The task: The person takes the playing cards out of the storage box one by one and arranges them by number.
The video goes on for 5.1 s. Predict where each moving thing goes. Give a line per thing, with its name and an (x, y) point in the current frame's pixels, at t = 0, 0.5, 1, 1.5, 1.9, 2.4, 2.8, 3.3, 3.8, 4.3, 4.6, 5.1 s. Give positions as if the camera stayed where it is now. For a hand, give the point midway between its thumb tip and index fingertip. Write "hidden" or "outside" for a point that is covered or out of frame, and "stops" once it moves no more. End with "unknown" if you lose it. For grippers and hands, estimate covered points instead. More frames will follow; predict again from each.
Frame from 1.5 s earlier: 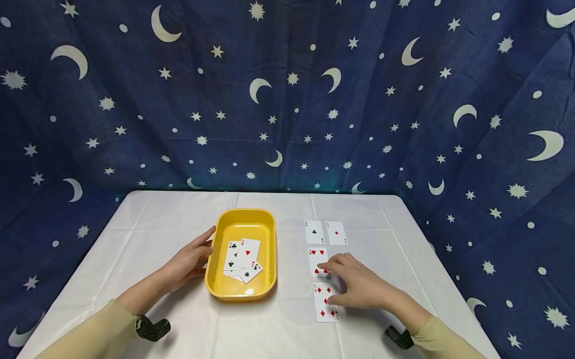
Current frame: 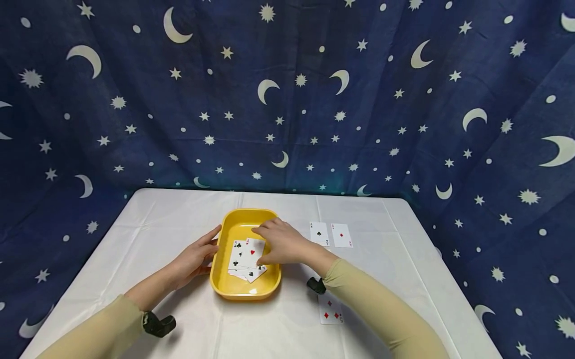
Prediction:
ace of hearts card: (252, 252) (253, 253) (252, 252) (251, 254) (249, 252) (249, 249) (255, 245) (278, 236) (308, 229) (337, 227) (352, 226) (363, 233)
right hand: (255, 248) (255, 259) (256, 259) (254, 259) (250, 256) (249, 252) (256, 247) (280, 237) (311, 230) (341, 228) (356, 227) (367, 233)

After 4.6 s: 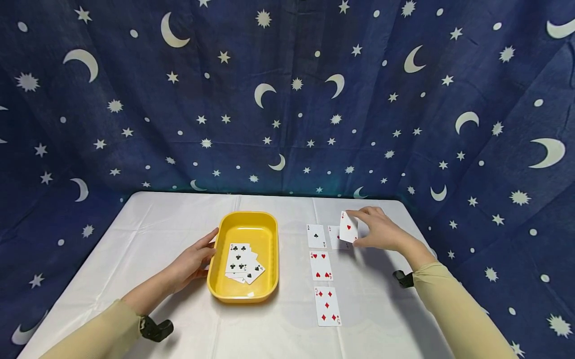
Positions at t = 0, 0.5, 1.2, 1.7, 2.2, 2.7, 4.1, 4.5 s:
ace of hearts card: (349, 227) (359, 234) (361, 239) stops
right hand: (353, 228) (364, 234) (365, 240) (365, 240) (365, 240) (364, 234) (280, 227) (255, 240)

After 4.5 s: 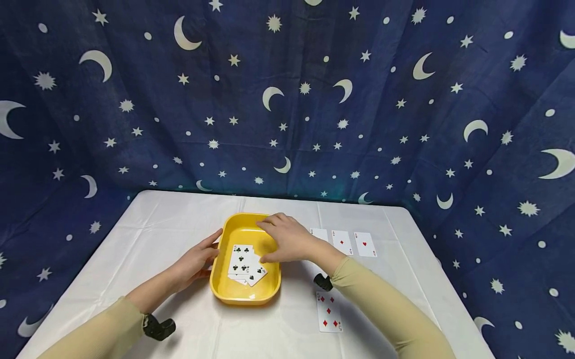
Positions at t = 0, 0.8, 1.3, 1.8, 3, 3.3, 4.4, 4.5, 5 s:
five of clubs card: (241, 259) (241, 260) (241, 259) (241, 259) (243, 256) (253, 246) (333, 272) (339, 277) (356, 303)
right hand: (259, 242) (243, 261) (244, 263) (243, 263) (245, 259) (255, 249) (339, 273) (346, 277) (363, 304)

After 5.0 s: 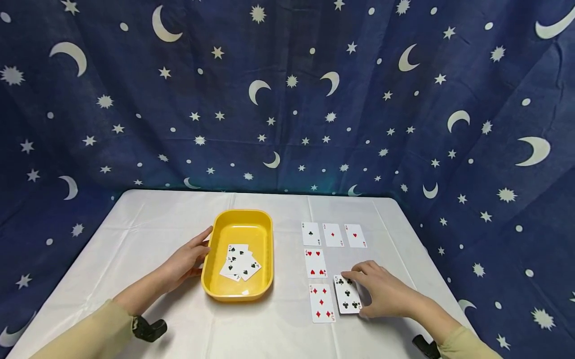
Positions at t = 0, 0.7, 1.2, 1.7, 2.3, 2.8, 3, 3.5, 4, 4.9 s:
right hand: (354, 294) (356, 303) (356, 303) (355, 301) (343, 272) (295, 247) (279, 245) (249, 250) (244, 261) (246, 263)

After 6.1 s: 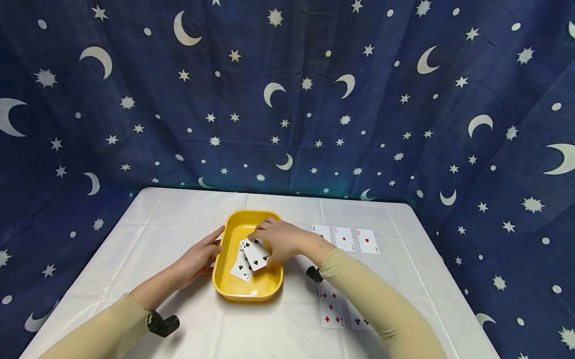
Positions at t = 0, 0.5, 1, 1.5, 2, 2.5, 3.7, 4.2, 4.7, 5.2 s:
four of spades card: (256, 254) (274, 241) (318, 241) (347, 256) (352, 266) stops
right hand: (257, 255) (277, 241) (323, 242) (352, 257) (356, 268) (357, 271) (356, 268) (338, 250) (294, 235) (260, 246)

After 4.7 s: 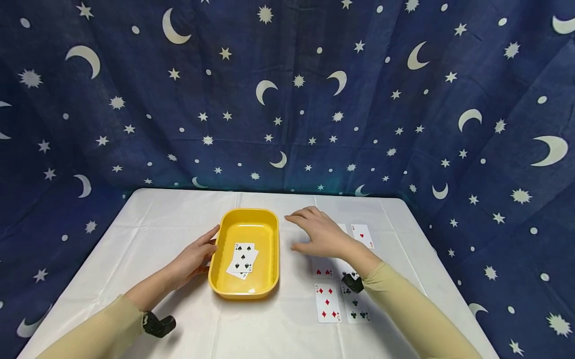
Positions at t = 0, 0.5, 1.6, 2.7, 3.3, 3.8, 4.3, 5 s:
five of spades card: (243, 257) (243, 257) (243, 257) (241, 259) (257, 245) (301, 243) (356, 265) (384, 295)
right hand: (289, 233) (255, 244) (245, 260) (244, 262) (261, 246) (305, 244) (362, 266) (390, 298)

